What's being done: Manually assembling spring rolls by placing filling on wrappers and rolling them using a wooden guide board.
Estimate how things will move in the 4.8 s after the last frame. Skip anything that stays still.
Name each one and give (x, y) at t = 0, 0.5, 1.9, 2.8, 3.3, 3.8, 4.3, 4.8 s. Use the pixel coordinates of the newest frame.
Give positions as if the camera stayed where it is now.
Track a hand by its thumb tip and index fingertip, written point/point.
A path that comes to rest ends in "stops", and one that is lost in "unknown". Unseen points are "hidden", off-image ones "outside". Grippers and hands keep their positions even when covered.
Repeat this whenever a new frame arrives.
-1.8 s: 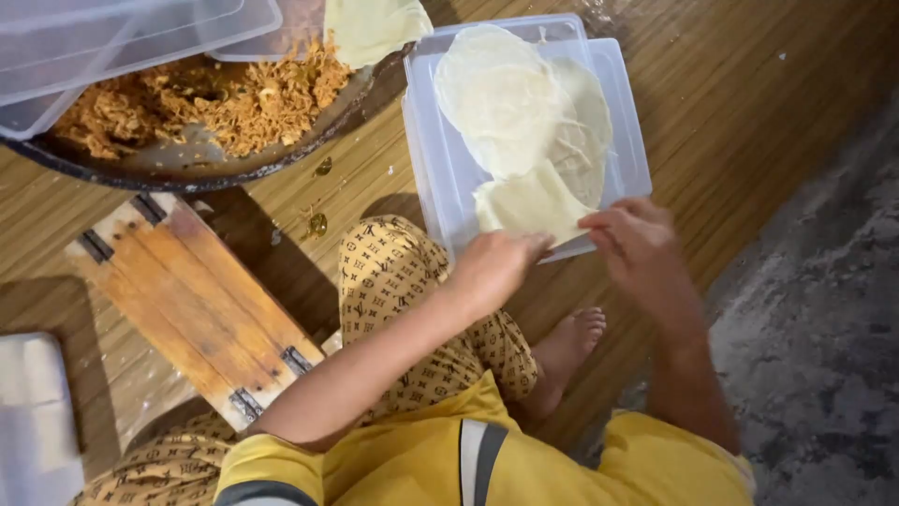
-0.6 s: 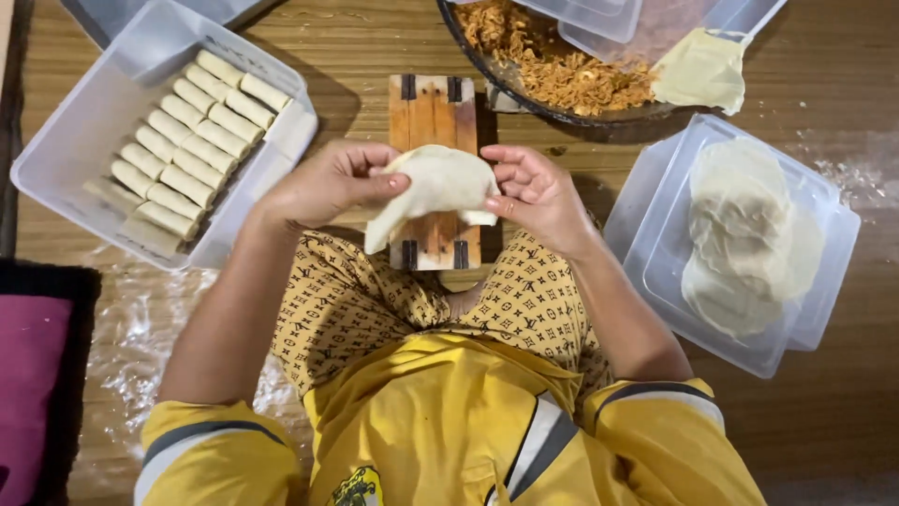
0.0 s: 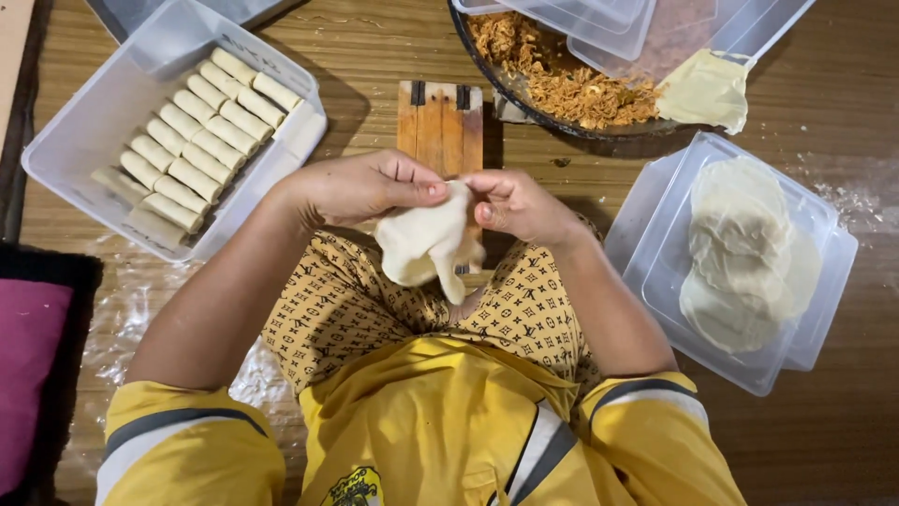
pale spring roll wrapper: (426, 236) (444, 182) (445, 117) (430, 159) (410, 149) stops
pinch of orange shredded filling: hidden hidden hidden hidden hidden (510, 31) (495, 51) (415, 184)
left hand: (440, 201)/(456, 217) (386, 178)/(394, 166) (411, 148)/(423, 134) (413, 221)/(410, 189) (364, 165)/(367, 158) (362, 162)/(365, 155) (361, 176)/(363, 169) (358, 175)/(358, 166)
right hand: (469, 214)/(443, 199) (477, 180)/(470, 174) (481, 151)/(475, 141) (468, 223)/(463, 184) (505, 52)/(506, 31) (510, 35)/(510, 27) (500, 55)/(506, 40) (428, 183)/(421, 165)

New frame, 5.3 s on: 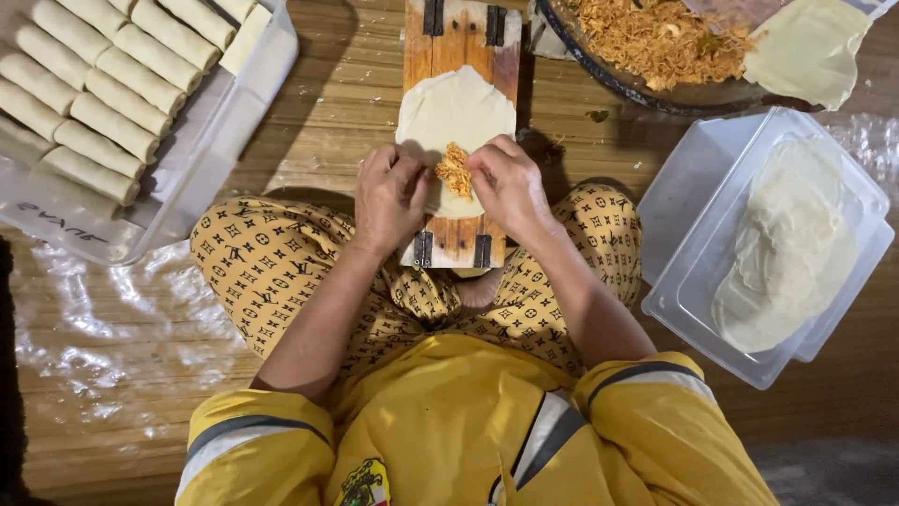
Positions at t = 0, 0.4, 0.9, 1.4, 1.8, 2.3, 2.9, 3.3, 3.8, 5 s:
pinch of orange shredded filling: (452, 170) (458, 172) (462, 172) (461, 171) (457, 170) (459, 166) (461, 165) (458, 169) (455, 179) (434, 172)
left hand: (424, 171)/(424, 171) (443, 176)/(447, 170) (455, 173)/(461, 171) (448, 167)/(455, 170) (448, 185)/(448, 181) (452, 187)/(452, 181) (458, 191)/(460, 191) (442, 187)/(442, 181) (436, 187)/(438, 183) (265, 422)/(258, 459)
right hand: (474, 168)/(468, 169) (466, 169)/(465, 164) (491, 159)/(484, 153) (496, 161)/(483, 158) (477, 177)/(472, 171) (478, 185)/(477, 174) (479, 183)/(478, 186) (473, 176)/(480, 179) (468, 168)/(458, 161) (465, 178)/(457, 166)

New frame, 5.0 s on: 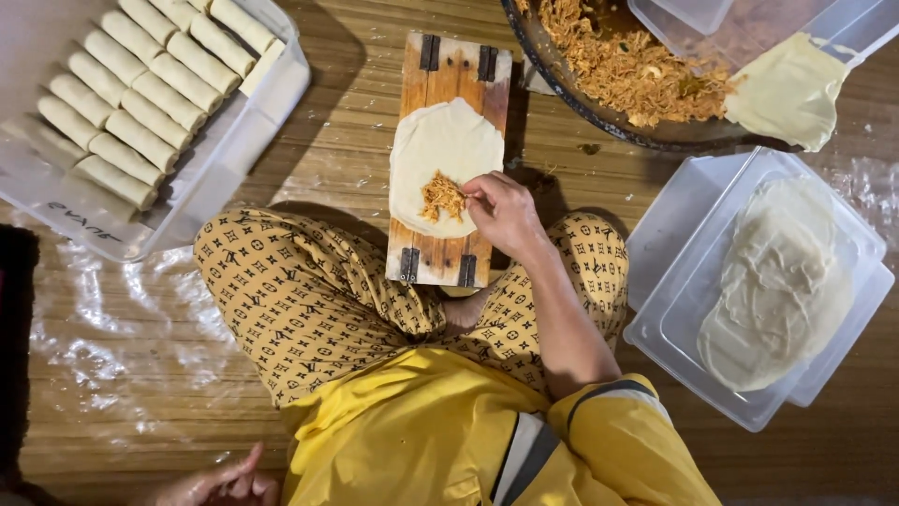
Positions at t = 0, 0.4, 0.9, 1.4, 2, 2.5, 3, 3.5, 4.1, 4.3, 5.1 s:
pale spring roll wrapper: (445, 162) (445, 162) (445, 162) (445, 162) (445, 162) (445, 162) (471, 166) stops
pinch of orange shredded filling: (442, 197) (448, 195) (471, 203) (468, 201) (464, 205) (464, 205) (463, 204) (464, 200) (467, 192) hidden hidden
left hand: (267, 419)/(257, 456) (381, 272)/(381, 260) (468, 197)/(464, 191) (459, 218)/(450, 192) (453, 217)/(443, 203) (453, 205)/(448, 189) (452, 240)/(454, 240) (453, 217)/(448, 214) (444, 196)/(446, 198) (443, 193)/(436, 188) (486, 252)/(483, 200)
right hand: (470, 203)/(463, 192) (470, 206)/(468, 198) (487, 208)/(486, 203) (467, 220)/(471, 183) (460, 222)/(468, 190) (470, 233)/(470, 192) (481, 219)/(475, 192) (477, 221)/(476, 218) (484, 202)/(485, 198) (483, 199)/(490, 183) (492, 200)/(491, 176)

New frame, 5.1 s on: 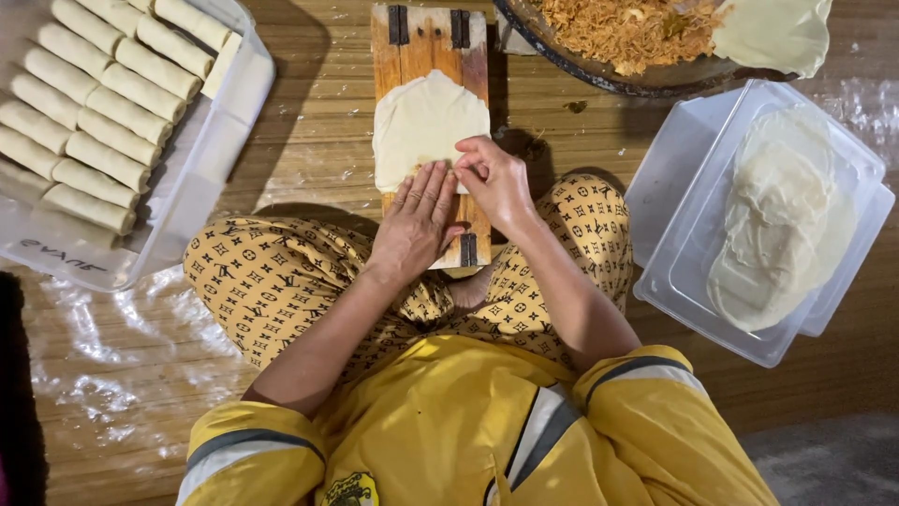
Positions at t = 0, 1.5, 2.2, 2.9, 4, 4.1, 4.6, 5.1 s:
pale spring roll wrapper: (430, 134) (420, 134) (408, 133) (418, 139) (408, 134) (409, 133) (423, 136) (411, 120)
left hand: (463, 228)/(452, 173) (430, 215)/(440, 170) (384, 178)/(372, 181) (421, 184)/(420, 177) (438, 192)/(421, 158) (439, 192)/(411, 145) (439, 187)/(424, 152) (443, 197)/(422, 164)
right hand: (461, 172)/(457, 147) (458, 244)/(481, 200) (403, 181)/(403, 182) (399, 137)/(409, 108) (399, 104)/(402, 107) (412, 83)/(408, 90) (462, 162)/(459, 157) (411, 128)/(417, 131)

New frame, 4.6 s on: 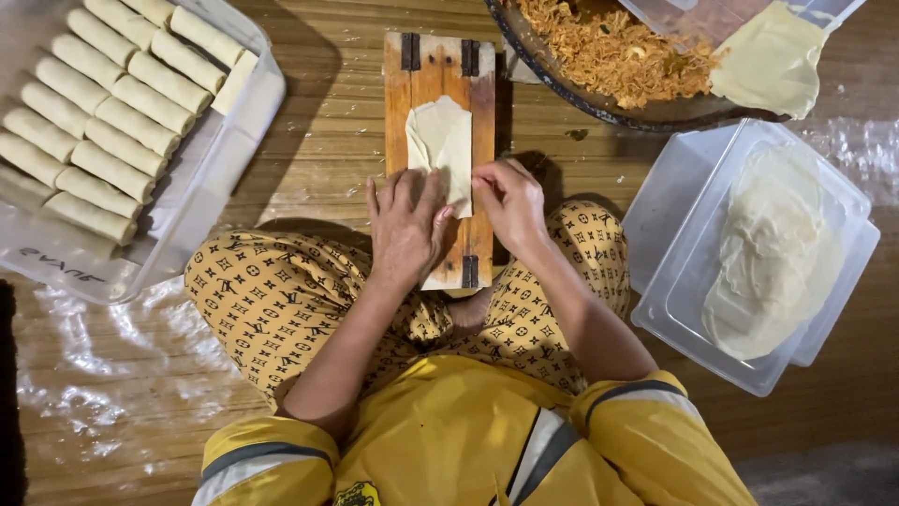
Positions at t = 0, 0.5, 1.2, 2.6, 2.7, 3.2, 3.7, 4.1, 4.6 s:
pale spring roll wrapper: (440, 155) (426, 139) (424, 139) (441, 154) (446, 154) (447, 161) (450, 156) (450, 156) (461, 139)
left hand: (454, 205)/(440, 171) (457, 215)/(438, 182) (456, 215)/(438, 184) (452, 219)/(436, 179) (452, 218)/(437, 193) (444, 217)/(445, 202) (449, 169)/(441, 161) (436, 185)/(433, 167) (453, 171)/(449, 132)
right hand: (475, 181)/(473, 176) (425, 146)/(431, 149) (420, 135)/(418, 122) (491, 159)/(483, 161) (479, 200)/(476, 196) (467, 214)/(465, 203) (469, 171)/(468, 164) (469, 184)/(476, 168) (466, 168)/(466, 131)

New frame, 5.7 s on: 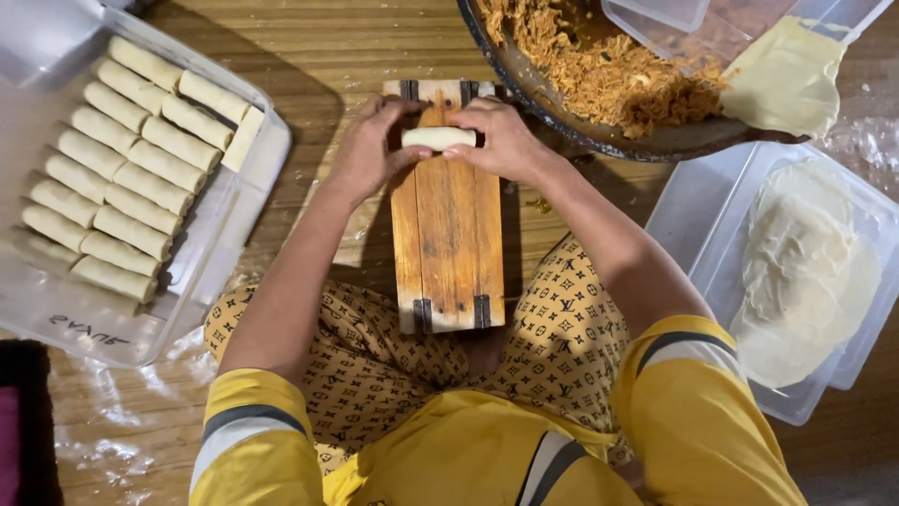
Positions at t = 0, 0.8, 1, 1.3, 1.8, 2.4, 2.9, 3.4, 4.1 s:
pale spring roll wrapper: (438, 138) (437, 193) (429, 275) (423, 281) (406, 271) (126, 195) (183, 164) hidden hidden
left hand: (429, 151)/(418, 103) (416, 196)/(424, 184) (404, 271)/(397, 263) (417, 303)/(405, 245) (396, 290)/(352, 216) (117, 208)/(124, 188) (196, 186)/(170, 181) (193, 176)/(175, 186) (330, 228)/(330, 209)
right hand: (452, 152)/(443, 124) (461, 191)/(446, 182) (450, 270)/(444, 261) (433, 308)/(429, 256) (406, 299)/(417, 257) (381, 286)/(378, 251) (383, 282)/(379, 255) (401, 280)/(395, 249) (760, 251)/(762, 243)

